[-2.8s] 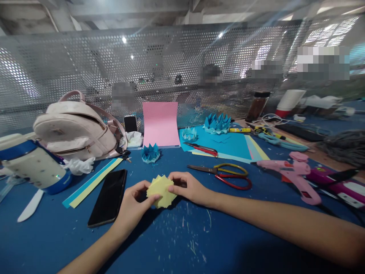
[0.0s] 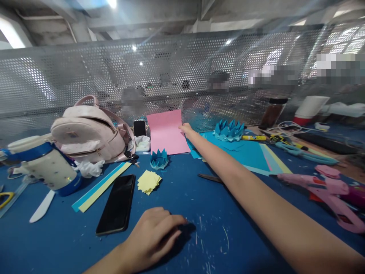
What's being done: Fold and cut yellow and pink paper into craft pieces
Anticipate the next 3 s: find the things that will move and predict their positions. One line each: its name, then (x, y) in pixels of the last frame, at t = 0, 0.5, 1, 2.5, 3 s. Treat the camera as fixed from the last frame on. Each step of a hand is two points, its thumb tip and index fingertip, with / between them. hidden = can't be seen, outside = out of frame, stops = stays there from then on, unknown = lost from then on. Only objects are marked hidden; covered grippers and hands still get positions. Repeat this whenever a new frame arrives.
pink paper sheet: (168, 132) (169, 129) (195, 96) (274, 263) outside
left hand: (179, 230)/(187, 224) (179, 229)/(187, 224) (175, 226)/(184, 218) (181, 226)/(196, 219) (186, 234)/(196, 225)

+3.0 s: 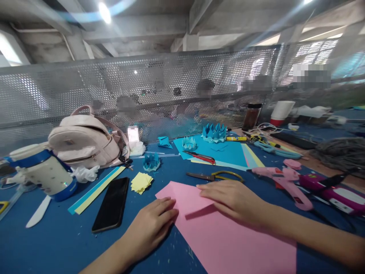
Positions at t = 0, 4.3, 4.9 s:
pink paper sheet: (228, 232) (214, 215) (208, 209)
left hand: (170, 219)/(179, 212) (190, 242)/(189, 199) (167, 194)/(182, 181)
right hand: (213, 200)/(200, 195) (217, 252)/(191, 214) (221, 208)/(192, 194)

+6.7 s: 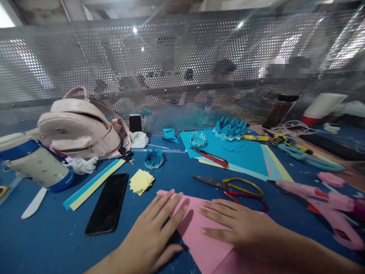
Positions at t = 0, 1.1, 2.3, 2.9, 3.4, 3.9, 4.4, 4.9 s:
pink paper sheet: (228, 240) (227, 222) (233, 245) (235, 247) (237, 248) (239, 251) (244, 259) (244, 261)
left hand: (182, 248)/(188, 210) (191, 252)/(193, 203) (190, 247)/(188, 201) unknown

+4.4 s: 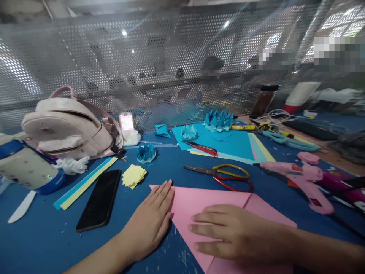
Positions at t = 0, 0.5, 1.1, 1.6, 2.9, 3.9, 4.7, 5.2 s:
pink paper sheet: (227, 227) (227, 228) (224, 221) (219, 217) (219, 221) (228, 230) (226, 226) (224, 225)
left hand: (170, 211)/(178, 187) (170, 213)/(177, 188) (170, 212)/(176, 186) (178, 221)/(174, 184) (172, 214)/(172, 186) (172, 215)/(175, 187) unknown
right hand: (211, 242)/(195, 244) (210, 257)/(193, 242) (187, 240)/(177, 195) (189, 237)/(178, 195) (193, 266)/(172, 215) (199, 269)/(177, 217) (196, 267)/(174, 217) (196, 261)/(175, 215)

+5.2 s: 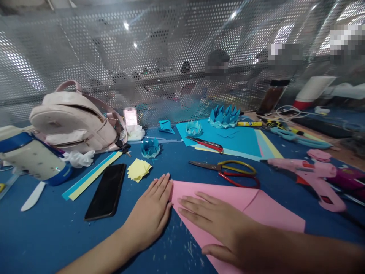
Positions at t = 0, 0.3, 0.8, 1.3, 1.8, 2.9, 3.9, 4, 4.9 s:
pink paper sheet: (233, 221) (231, 218) (229, 217) (229, 218) (228, 216) (228, 215) (226, 214) stops
left hand: (170, 203)/(176, 182) (169, 211)/(174, 186) (169, 211)/(173, 185) (169, 210)/(172, 186) (170, 208)/(172, 185) (176, 219)/(170, 188) (174, 214)/(168, 184) (173, 214)/(168, 184) (173, 215)/(171, 187)
right hand: (205, 256)/(183, 210) (202, 255)/(181, 210) (202, 255)/(181, 209) (202, 255)/(181, 209) (202, 257)/(181, 209) (201, 255)/(180, 207) (202, 248)/(179, 205) (202, 252)/(179, 207) (202, 254)/(179, 206)

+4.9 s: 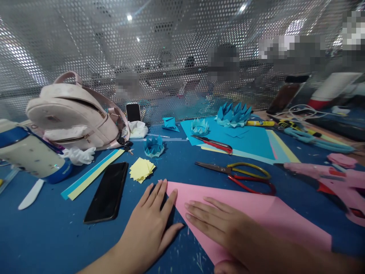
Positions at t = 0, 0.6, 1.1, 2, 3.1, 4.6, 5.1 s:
pink paper sheet: (244, 227) (245, 230) (243, 227) (245, 227) (245, 239) (229, 229) (230, 232)
right hand: (217, 273)/(188, 215) outside/(188, 215) (215, 270)/(189, 215) outside/(188, 216) (183, 205)/(175, 197) unknown

